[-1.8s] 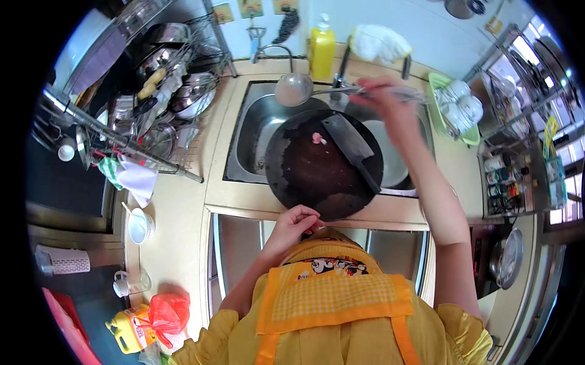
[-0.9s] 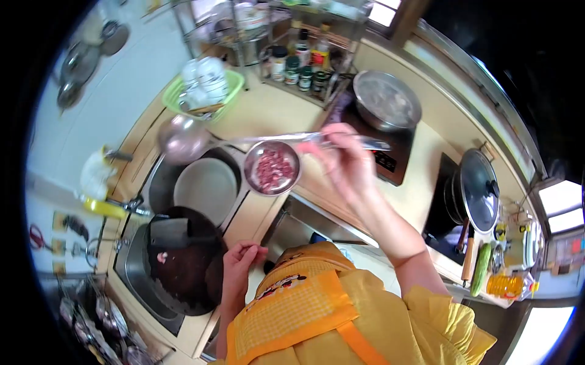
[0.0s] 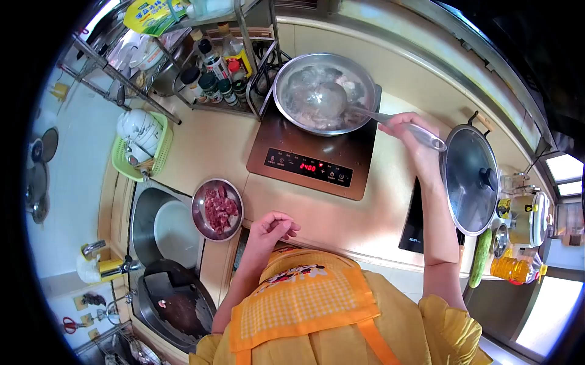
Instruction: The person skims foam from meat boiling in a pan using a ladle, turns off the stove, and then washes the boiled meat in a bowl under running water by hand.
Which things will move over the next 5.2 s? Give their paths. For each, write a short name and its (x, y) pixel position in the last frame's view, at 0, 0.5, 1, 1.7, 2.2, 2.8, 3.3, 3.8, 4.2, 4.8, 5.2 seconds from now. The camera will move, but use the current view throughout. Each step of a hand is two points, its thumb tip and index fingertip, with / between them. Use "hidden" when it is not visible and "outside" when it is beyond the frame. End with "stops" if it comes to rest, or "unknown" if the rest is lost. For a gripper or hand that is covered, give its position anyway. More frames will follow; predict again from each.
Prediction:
long-handled steel ladle: (370, 114) (366, 99) (328, 115) (365, 96) (362, 99) (323, 66) (313, 50) (326, 49) (352, 51) (378, 71) (384, 76)
left hand: (288, 223)/(292, 221) (295, 183)/(298, 184) (295, 170)/(299, 172) (290, 173)/(294, 175) (290, 173)/(294, 174) (285, 171)/(289, 172) stops
right hand: (399, 127)/(392, 125) (401, 137)/(392, 128) (355, 160)/(350, 150) (398, 133)/(388, 121) (404, 126)/(397, 117) (348, 49)/(346, 56) (338, 16)/(335, 24) (362, 11)/(357, 18) (387, 28)/(381, 34) (422, 66)/(414, 69) (428, 73)/(420, 75)

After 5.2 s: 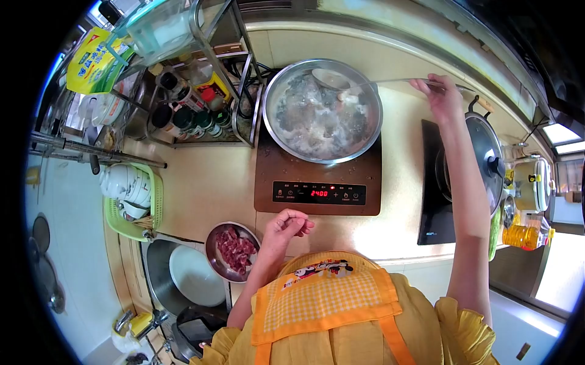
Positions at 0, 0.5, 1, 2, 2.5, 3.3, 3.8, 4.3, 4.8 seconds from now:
long-handled steel ladle: (388, 81) (401, 92) (345, 160) outside outside (395, 164) (377, 143) (367, 168) (365, 150)
left hand: (302, 219)/(305, 217) (302, 236)/(305, 232) (297, 289)/(301, 286) outside outside (310, 295)/(312, 290) (300, 278)/(304, 275) (297, 265)/(301, 262) (298, 254)/(301, 251)
right hand: (436, 74)/(428, 76) (456, 87)/(447, 88) (487, 116)/(459, 121) (172, 364)/(177, 361) outside (413, 181)/(408, 178) (428, 150)/(424, 149) (400, 211)/(385, 204) (398, 175)/(391, 174)

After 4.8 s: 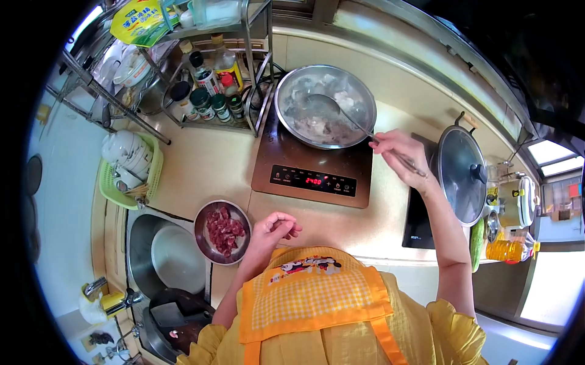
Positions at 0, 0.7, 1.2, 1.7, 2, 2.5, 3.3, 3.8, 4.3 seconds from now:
long-handled steel ladle: (361, 129) (375, 123) (357, 155) (387, 149) (381, 150) (381, 124) (376, 154) (371, 158) (370, 137)
right hand: (387, 153)/(382, 150) (412, 150)/(403, 147) (389, 195)/(378, 190) (423, 189)/(412, 184) (415, 186)/(402, 179) (404, 161)/(394, 155) (407, 196)/(396, 188) (404, 204)/(394, 196) (398, 181)/(387, 173)

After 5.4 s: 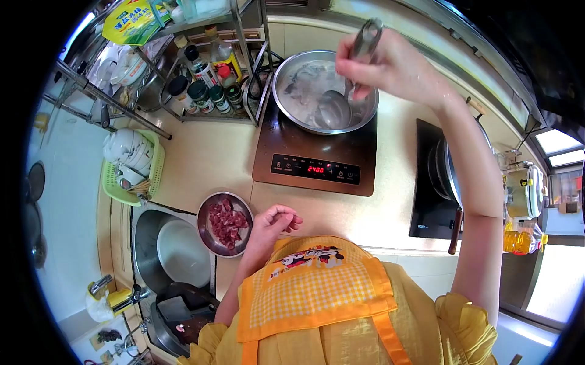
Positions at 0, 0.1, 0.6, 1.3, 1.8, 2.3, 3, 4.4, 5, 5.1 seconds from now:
long-handled steel ladle: (348, 90) (349, 83) (384, 77) (396, 73) (366, 45) (355, 36) (348, 33) (376, 90) (397, 97) (391, 105)
right hand: (340, 70)/(348, 74) (346, 56)/(351, 61) (422, 37)/(423, 52) (441, 42)/(442, 53) (385, 3)/(389, 10) outside (347, 1)/(353, 6) (404, 117)/(392, 108) (439, 126)/(430, 119) (437, 136)/(425, 130)

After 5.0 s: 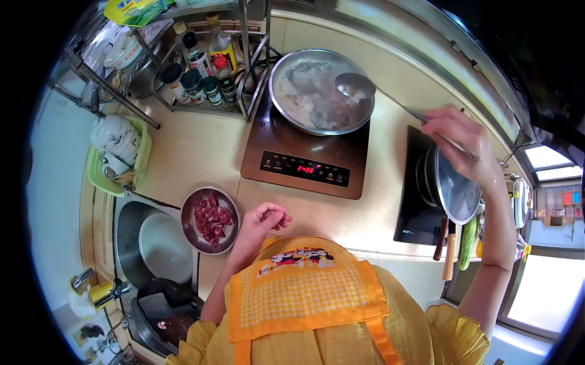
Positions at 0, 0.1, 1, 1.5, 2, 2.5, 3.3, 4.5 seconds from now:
long-handled steel ladle: (399, 105) (394, 112) (377, 115) (347, 91) (327, 64) (317, 48) (360, 51) (345, 81)
right hand: (439, 137)/(431, 130) (435, 147)/(425, 139) (406, 129)/(399, 122) (377, 78)/(373, 80) (348, 27)/(348, 34) outside/(346, 10) (396, 27)/(390, 33) (383, 70)/(374, 77)

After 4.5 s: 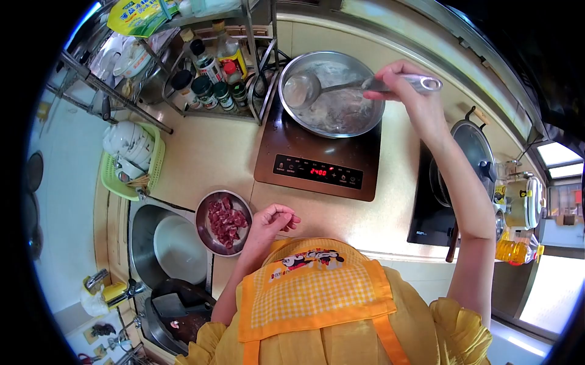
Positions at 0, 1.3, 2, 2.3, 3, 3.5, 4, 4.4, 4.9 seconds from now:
long-handled steel ladle: (352, 85) (173, 234) outside outside (388, 122) (360, 75) (364, 94) (388, 71) (365, 52)
left hand: (289, 215)/(293, 214) (254, 290)/(257, 285) (214, 347)/(214, 344) (214, 339)/(215, 335) (255, 281)/(259, 277) (254, 268)/(256, 264) (260, 263)/(262, 259) (257, 265)/(260, 261) unknown
right hand: (389, 72)/(380, 79) (149, 159)/(162, 164) (157, 364)/outside (149, 359)/(145, 360) (445, 126)/(432, 126) (399, 46)/(396, 56) (383, 98)/(380, 95) (400, 38)/(402, 50) (380, 16)/(383, 26)

